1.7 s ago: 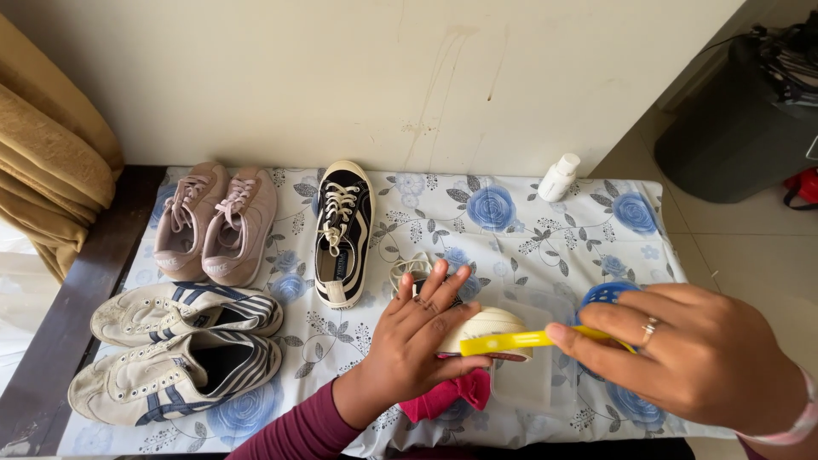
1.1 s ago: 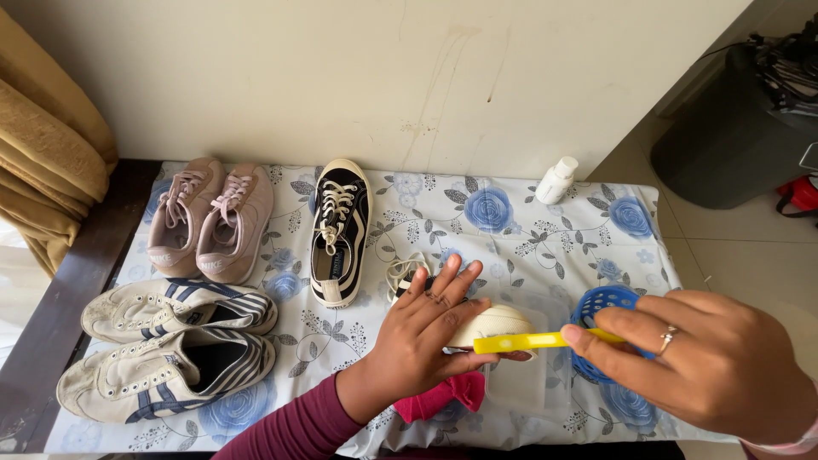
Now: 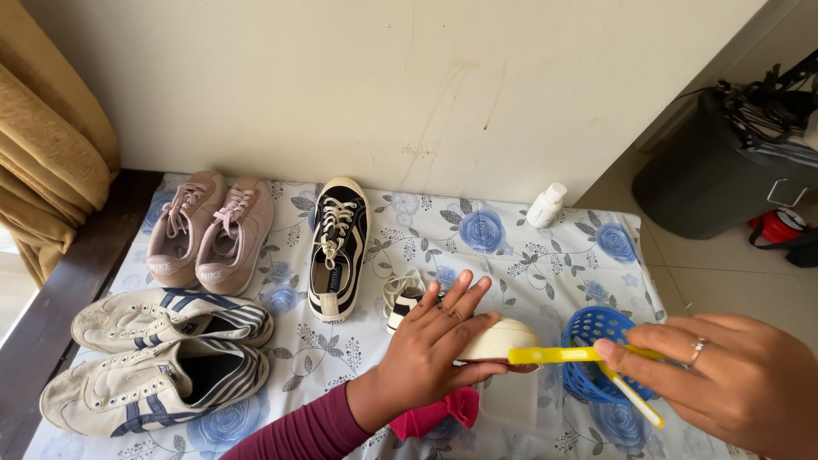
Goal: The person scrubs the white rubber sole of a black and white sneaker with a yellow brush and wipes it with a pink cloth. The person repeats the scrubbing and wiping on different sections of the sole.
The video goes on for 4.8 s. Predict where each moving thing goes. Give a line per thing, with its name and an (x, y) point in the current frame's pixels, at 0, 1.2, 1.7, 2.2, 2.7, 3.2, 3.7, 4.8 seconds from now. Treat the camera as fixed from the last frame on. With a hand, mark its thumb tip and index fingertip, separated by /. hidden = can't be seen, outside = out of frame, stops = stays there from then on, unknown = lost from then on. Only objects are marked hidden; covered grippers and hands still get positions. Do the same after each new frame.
yellow brush: (585, 354) (563, 344) (578, 351) (558, 340) (587, 349) (558, 369) (557, 355) (587, 366)
left hand: (508, 368)/(495, 316) (506, 364)/(496, 311) (503, 368)/(492, 316) (506, 376)/(497, 322) (503, 374)/(494, 322) (494, 376)/(495, 329) (501, 374)/(493, 321) (492, 375)/(486, 321)
right hand: (637, 373)/(606, 351) (592, 353)/(582, 339) (611, 373)/(603, 347) (596, 349)/(576, 334) (635, 368)/(609, 342) (606, 372)/(573, 359) (591, 362)/(574, 347) (632, 383)/(606, 358)

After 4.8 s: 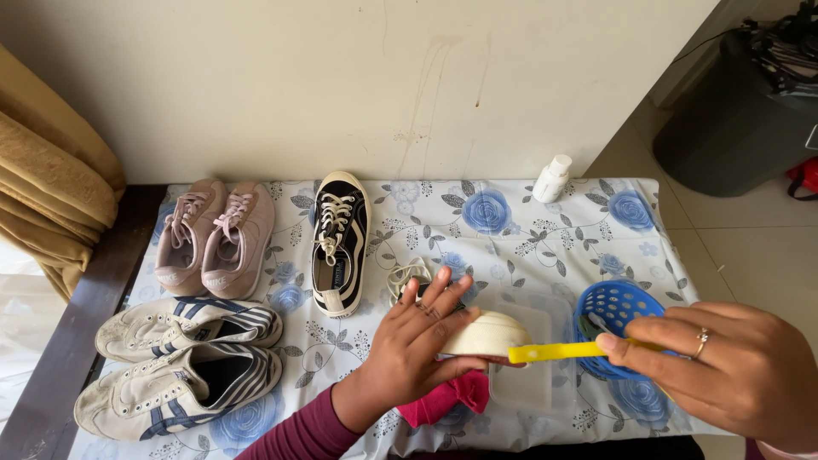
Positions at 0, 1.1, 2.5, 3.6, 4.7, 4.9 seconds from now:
black and white unlaced sneaker: (464, 326) (451, 314) (452, 313) (456, 302) (465, 317) (464, 319)
yellow brush: (585, 350) (531, 334) (556, 337) (539, 356) (561, 357) (564, 361)
left hand: (487, 365)/(477, 310) (477, 347)/(471, 292) (483, 348)/(470, 287) (470, 334)/(460, 274) (488, 356)/(479, 295) (486, 359)/(479, 296)
right hand: (635, 365)/(604, 342) (571, 337)/(551, 326) (575, 337)/(571, 330) (538, 365)/(548, 357) (562, 364)/(569, 357) (565, 366)/(571, 358)

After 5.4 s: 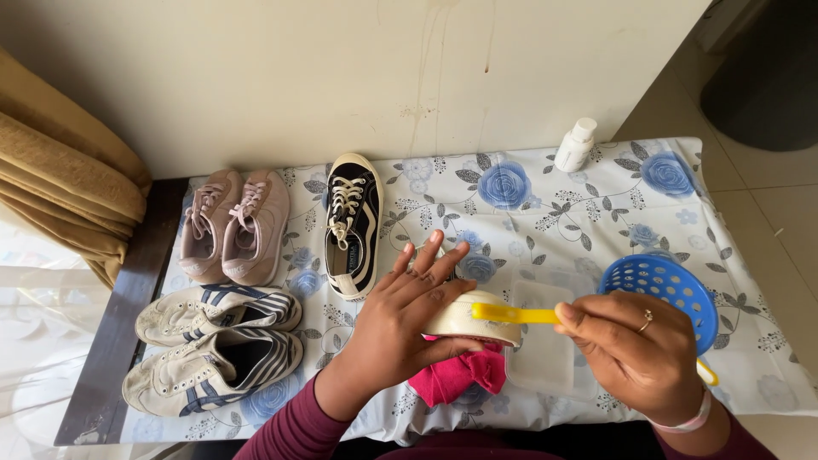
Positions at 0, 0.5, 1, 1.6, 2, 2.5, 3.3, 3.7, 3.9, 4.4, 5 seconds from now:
yellow brush: (547, 316) (572, 321) (533, 327) (574, 324) (555, 323) (544, 323) (531, 327) (583, 333) (565, 328) (585, 325) (538, 319)
left hand: (482, 346)/(472, 283) (487, 358)/(475, 291) (494, 356)/(481, 294) (485, 349)/(477, 287) (481, 351)/(469, 285) (496, 362)/(487, 297) (501, 359)/(489, 297) (499, 355)/(481, 289) (508, 349)/(493, 288) (495, 342)/(479, 279) (495, 342)/(478, 279)
right hand: (563, 324)/(561, 311) (594, 322)/(593, 314) (542, 329)/(543, 310) (579, 327)/(584, 309) (578, 324)/(569, 304) (570, 321)/(559, 301) (579, 323)/(557, 307) (639, 354)/(611, 324) (614, 340)/(593, 317) (633, 342)/(611, 316) (573, 315)/(560, 303)

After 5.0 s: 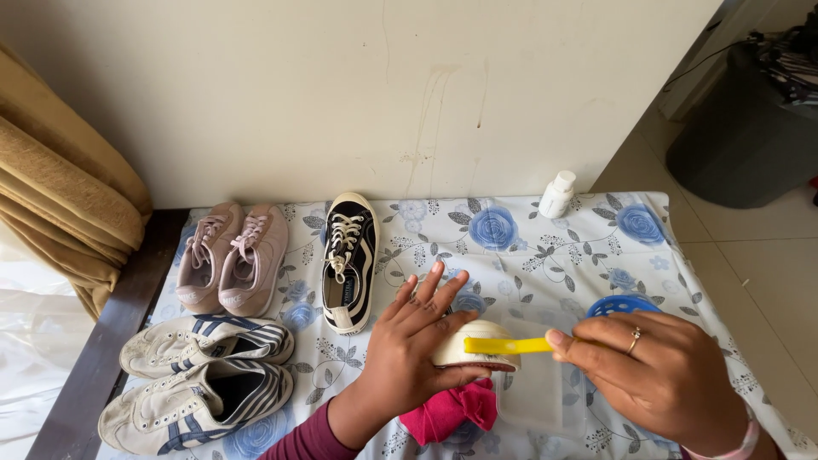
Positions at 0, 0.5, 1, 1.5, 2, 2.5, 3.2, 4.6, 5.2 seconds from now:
black and white unlaced sneaker: (460, 339) (493, 344) (523, 352) (530, 345) (502, 334) (466, 334) (434, 334) (449, 316) (452, 316)
yellow brush: (538, 345) (628, 342) (575, 336) (574, 366) (574, 403) stops
pink cloth: (449, 410) (449, 410) (449, 410) (449, 410) (449, 410) (517, 442) (447, 398) (467, 342) (469, 347)
left hand: (494, 374)/(477, 313) (527, 380)/(513, 325) (575, 397)/(563, 350) (593, 396)/(580, 347) (530, 365)/(513, 316) (497, 367)/(481, 312) (442, 403)/(456, 354) (440, 332)/(465, 321) (450, 343)/(450, 350)
right hand: (565, 348)/(553, 337) (590, 367)/(588, 343) (578, 410)/(559, 384) (555, 414)/(549, 397) (479, 455)/(485, 401) (538, 428)/(533, 415) (456, 384)/(443, 366) (464, 347)/(478, 306) (466, 362)/(489, 359)

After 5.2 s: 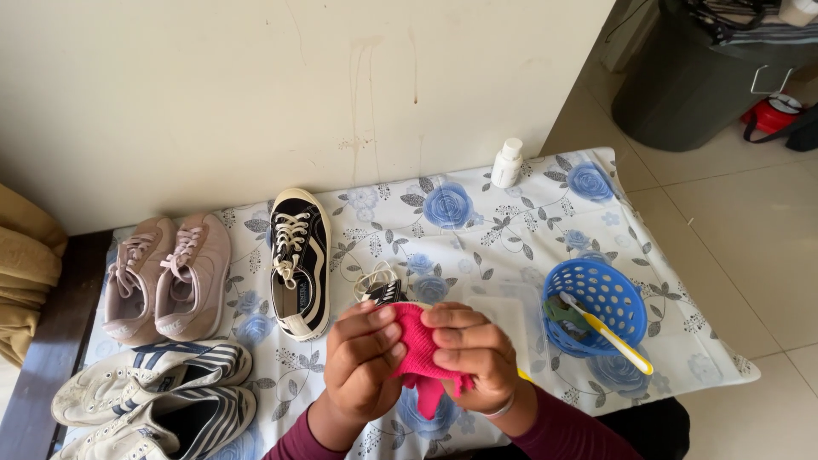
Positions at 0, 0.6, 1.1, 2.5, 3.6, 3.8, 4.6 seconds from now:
black and white unlaced sneaker: (399, 317) (403, 325) (398, 332) (393, 336) (401, 331) (397, 333) (386, 333)
pink cloth: (419, 349) (437, 349) (440, 377) (430, 379) (447, 372) (451, 379) (418, 390)
left hand: (400, 346)/(400, 354) (429, 367)/(419, 311) (451, 415)/(429, 343) (428, 391)/(415, 335) (432, 384)/(430, 339) (430, 384)/(435, 356) (423, 394)/(414, 336)
right hand: (419, 363)/(441, 358) (460, 360)/(459, 329) (472, 356)/(471, 344) (447, 376)/(452, 356) (443, 364)/(428, 318) (458, 352)/(441, 323) (435, 383)/(426, 365)

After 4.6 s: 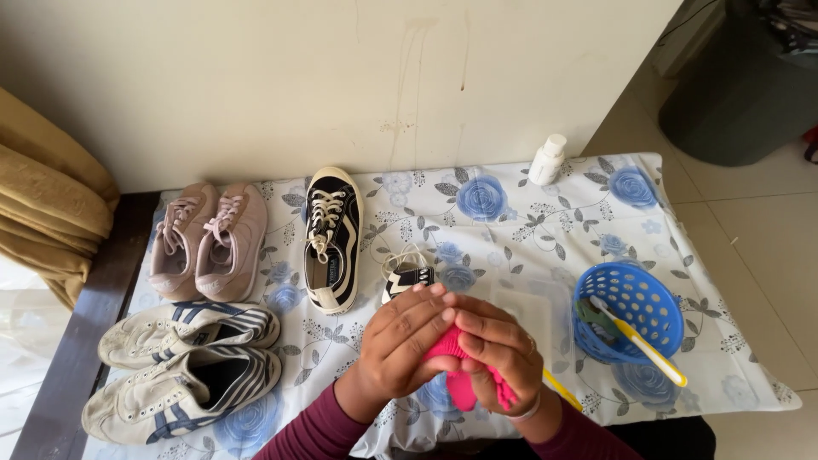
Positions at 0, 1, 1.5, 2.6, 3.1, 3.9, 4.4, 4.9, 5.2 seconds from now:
black and white unlaced sneaker: (424, 307) (429, 305) (426, 306) (421, 305) (412, 300) (417, 299) (423, 307) (428, 317) (440, 302)
pink cloth: (460, 359) (471, 345) (456, 357) (462, 361) (458, 359) (456, 374) (451, 389) (462, 411) (465, 406)
left hand: (457, 369)/(452, 312) (460, 375)/(449, 349) (447, 407)/(425, 320) (432, 347)/(429, 303) (438, 341)/(391, 321) (444, 327)/(450, 300) (464, 346)/(454, 282) (455, 373)/(436, 341) (447, 386)/(426, 362)
right hand: (469, 360)/(461, 341) (479, 361)/(484, 343) (480, 358)/(468, 343) (474, 354)/(471, 344) (438, 325)/(413, 315) (455, 371)/(448, 365) (447, 340)/(461, 300) (470, 361)/(460, 289) (452, 338)/(467, 271)

